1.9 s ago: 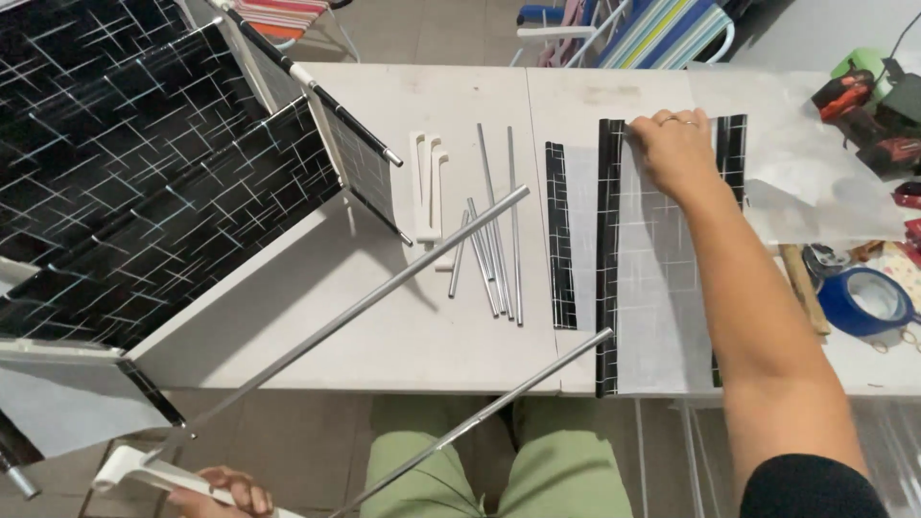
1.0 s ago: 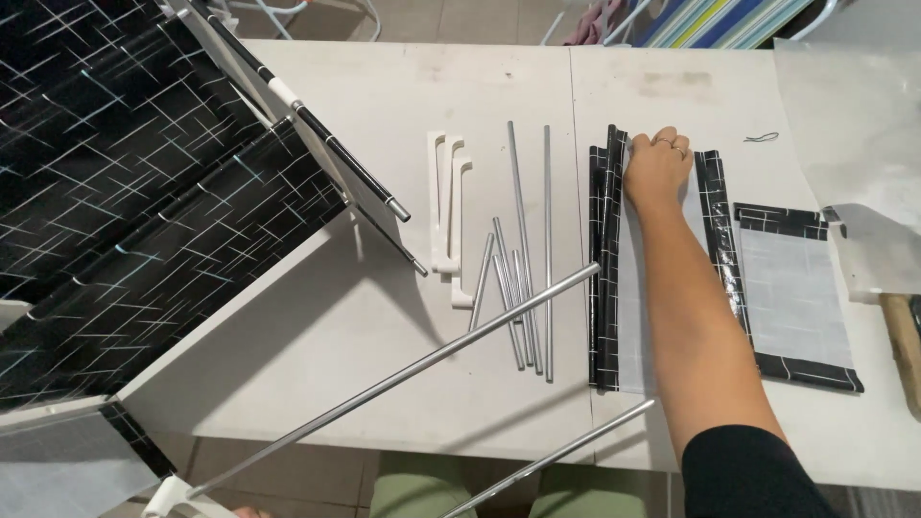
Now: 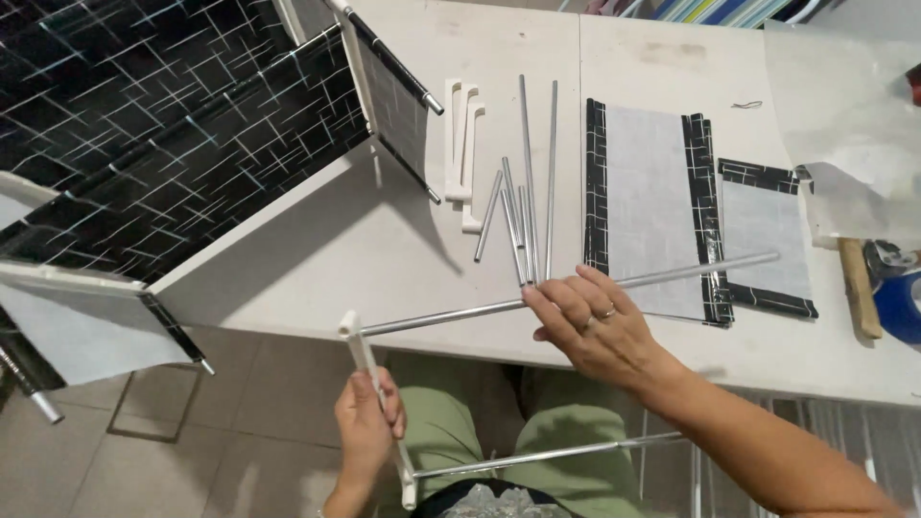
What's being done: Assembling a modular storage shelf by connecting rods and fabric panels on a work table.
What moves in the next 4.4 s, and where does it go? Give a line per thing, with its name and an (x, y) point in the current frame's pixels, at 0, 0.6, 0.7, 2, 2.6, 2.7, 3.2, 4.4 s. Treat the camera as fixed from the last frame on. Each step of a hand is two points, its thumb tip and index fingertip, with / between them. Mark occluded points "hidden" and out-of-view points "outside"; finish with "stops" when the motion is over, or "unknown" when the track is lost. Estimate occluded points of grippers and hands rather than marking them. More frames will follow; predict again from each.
white plastic connector bar: (380, 406) (381, 444) (384, 462) (304, 488) (306, 505) (308, 501) (358, 445) (296, 356)
long silver metal rod: (568, 295) (573, 393) (575, 421) (600, 270) (573, 214) (550, 209) stops
long silver metal rod: (547, 455) (515, 480) (506, 473) (503, 482) (500, 511) (505, 505) (558, 397) (633, 412)
left hand: (357, 376)/(389, 391) (370, 433)/(398, 423) (374, 462)/(402, 436) (254, 443)/(304, 441) (250, 461)/(304, 454) (253, 458)/(305, 451) (278, 385)/(330, 376) (314, 375)/(355, 395)
right hand: (535, 328)/(529, 295) (558, 395)/(568, 390) (560, 424)/(570, 430) (631, 296)/(628, 289) (580, 201)/(583, 171) (573, 198)/(576, 171) (503, 428)/(486, 427) (515, 436)/(549, 423)

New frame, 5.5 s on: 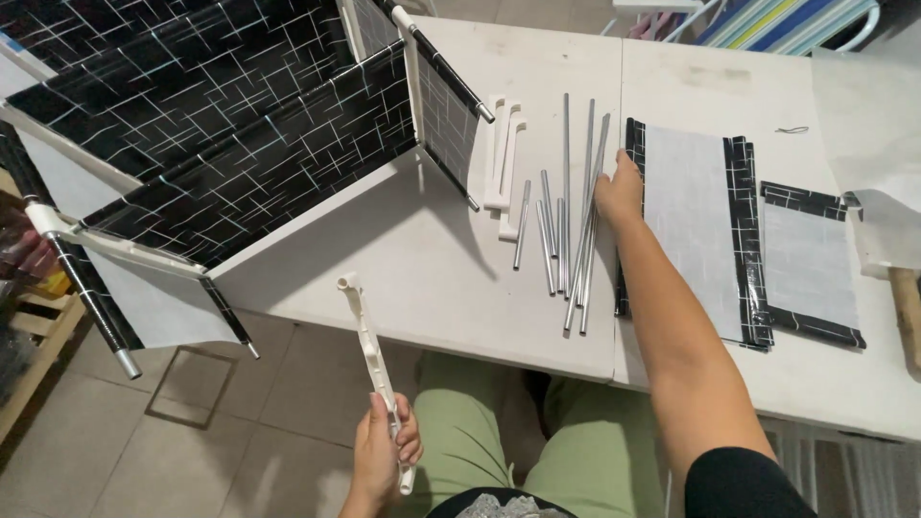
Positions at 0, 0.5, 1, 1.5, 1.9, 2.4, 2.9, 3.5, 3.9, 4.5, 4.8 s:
white plastic connector bar: (377, 374) (419, 336) (518, 188) (518, 160) (502, 149) (510, 160) (510, 160) (513, 160) (515, 162) (505, 158) (505, 158)
bunch of short silver rods: (541, 235) (541, 235) (541, 235) (541, 235) (541, 235) (553, 238) (566, 236) (556, 219) (552, 212) (555, 196) (547, 212)
left hand: (374, 393)/(404, 417) (427, 371)/(434, 369) (509, 264)/(519, 216) (534, 216)/(529, 179) (518, 203)/(523, 175) (554, 289)/(561, 268) (572, 288)/(579, 256) (539, 232)/(541, 225) (514, 231)/(520, 209) (498, 212)/(503, 199) (309, 152)/(300, 135)
right hand: (608, 174)/(625, 150) (550, 306)/(549, 263) (543, 299)/(573, 265) (549, 301)/(584, 269) (584, 292)/(595, 277) (588, 303)/(595, 297) (589, 306)/(607, 313) (565, 266)/(578, 274) (532, 276)/(552, 256) (522, 234)/(542, 217) (478, 177)/(485, 151)

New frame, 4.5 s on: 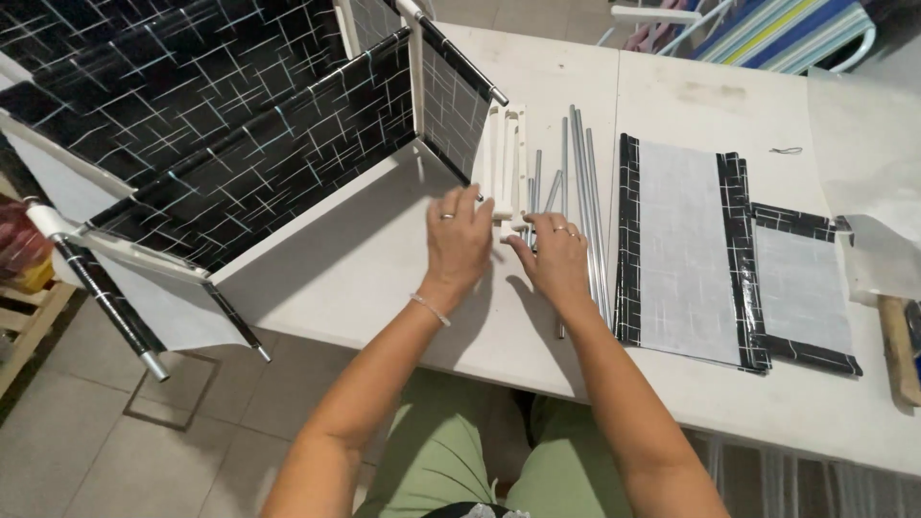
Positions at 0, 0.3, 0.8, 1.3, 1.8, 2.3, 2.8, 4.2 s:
black patterned fabric shelf rack: (245, 122) (245, 122) (245, 122) (179, 140) (175, 138) (210, 152) (240, 161) (234, 166)
small black and gray fabric panel: (455, 104) (455, 104) (455, 104) (405, 190) (399, 200) (444, 222) (480, 206) (482, 258)
left hand: (482, 215)/(487, 202) (284, 160)/(273, 143) (214, 207)/(183, 198) (394, 126)/(401, 86) (383, 110)/(400, 104) (423, 111)/(437, 122) (443, 131)/(461, 124) (466, 136)/(471, 144)
right hand: (507, 236)/(527, 218) (461, 181)/(467, 154) (417, 246)/(420, 217) (413, 189)/(439, 222) (410, 202)/(439, 222) (466, 220)/(491, 251) (476, 281)/(500, 287) (515, 270)/(534, 291)

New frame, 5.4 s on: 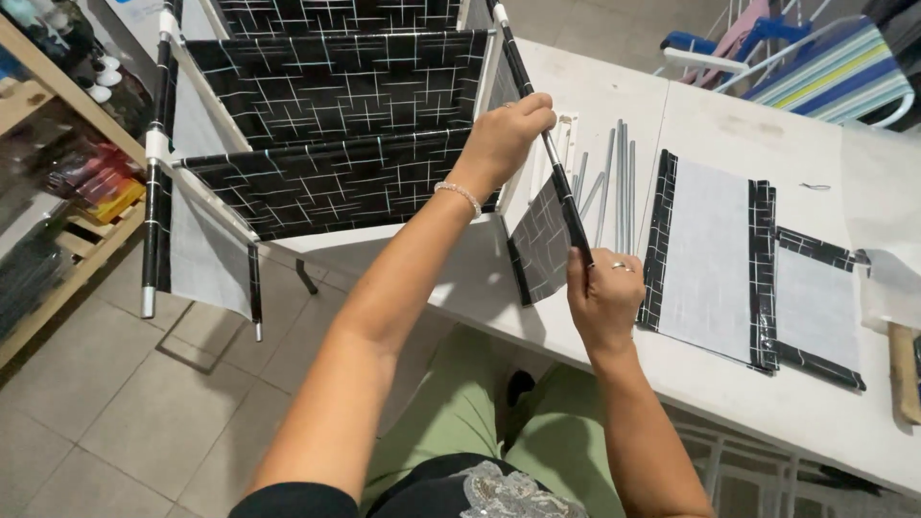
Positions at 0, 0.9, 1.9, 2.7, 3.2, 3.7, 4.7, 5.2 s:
black patterned fabric shelf rack: (343, 122) (340, 121) (336, 119) (407, 116) (404, 109) (413, 106) (344, 121) (321, 114)
small black and gray fabric panel: (547, 237) (558, 255) (497, 290) (717, 344) (822, 314) (828, 275) (799, 290) (799, 290)
small black and gray fabric panel: (204, 255) (204, 255) (204, 255) (204, 255) (204, 255) (204, 255) (204, 255) (228, 268)
left hand: (532, 123)/(540, 126) (538, 121)/(545, 125) (536, 114)/(546, 119) (541, 110)/(551, 118) (537, 113)/(550, 118) (535, 114)/(551, 118) (474, 180)/(453, 133) (159, 299)/(136, 268)
right hand: (574, 253)/(579, 282) (568, 275)/(580, 307) (552, 335)/(558, 325) (767, 317)/(766, 309) (864, 326)/(871, 340) (871, 308)/(870, 313) (705, 251)/(697, 235) (559, 171)/(550, 143)

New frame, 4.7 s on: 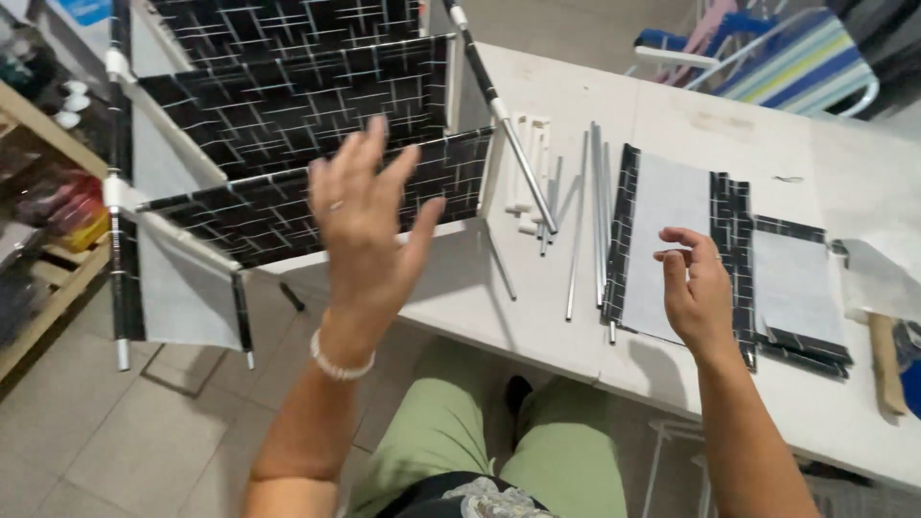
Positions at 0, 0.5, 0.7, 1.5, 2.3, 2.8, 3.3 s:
black patterned fabric shelf rack: (302, 144) (282, 136) (301, 119) (354, 102) (363, 108) (365, 98) (357, 102)
small black and gray fabric panel: (180, 291) (211, 288) (278, 279) (300, 264) (334, 276) (363, 280) (373, 306)
left hand: (438, 194)/(413, 150) (128, 331)/(103, 300) (241, 316)/(220, 274) (192, 174)/(167, 149) (203, 169)/(170, 141) (220, 155)/(192, 144) (246, 164)/(203, 152)
right hand: (673, 250)/(666, 234) (525, 179)/(516, 152) (565, 98)/(567, 88) (275, 302)/(311, 322) (338, 323)/(359, 330) (345, 346)/(399, 342) (349, 375)/(392, 359)

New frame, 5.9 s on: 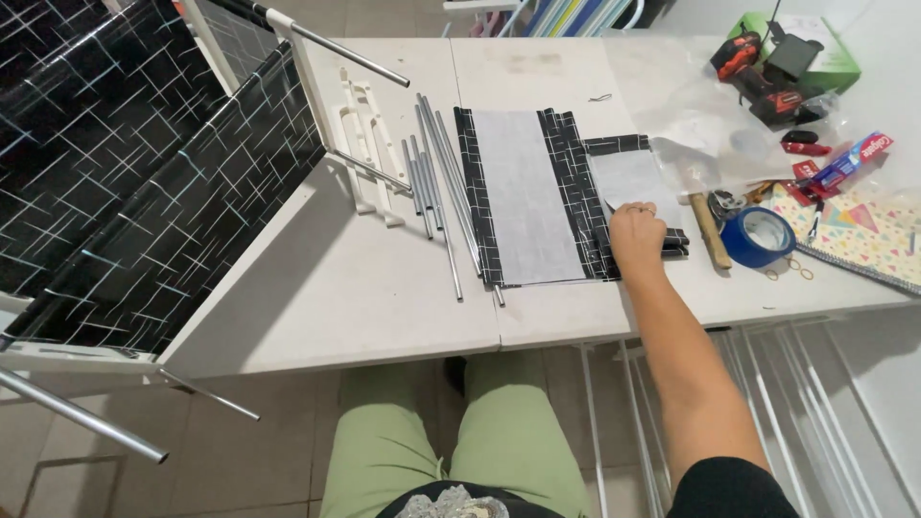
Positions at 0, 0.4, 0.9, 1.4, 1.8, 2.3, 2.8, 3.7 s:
black patterned fabric shelf rack: (129, 180) (107, 170) (90, 170) (118, 158) (84, 160) (101, 178) (66, 172) (54, 177)
short thick silver tube: (79, 414) (79, 414) (79, 414) (96, 410) (259, 433) (429, 255) (460, 198) hidden
left hand: (47, 261)/(44, 263) outside outside/(53, 296) (53, 249)/(66, 296) outside/(14, 305) outside (92, 234)/(90, 252) (312, 81)/(307, 40)
right hand: (629, 211)/(633, 206) (516, 204)/(533, 192) (140, 323)/(139, 371) (92, 328)/(129, 363) (292, 418)/(291, 414) (438, 238)/(435, 248) (471, 205)/(468, 186) (349, 79)/(364, 86)

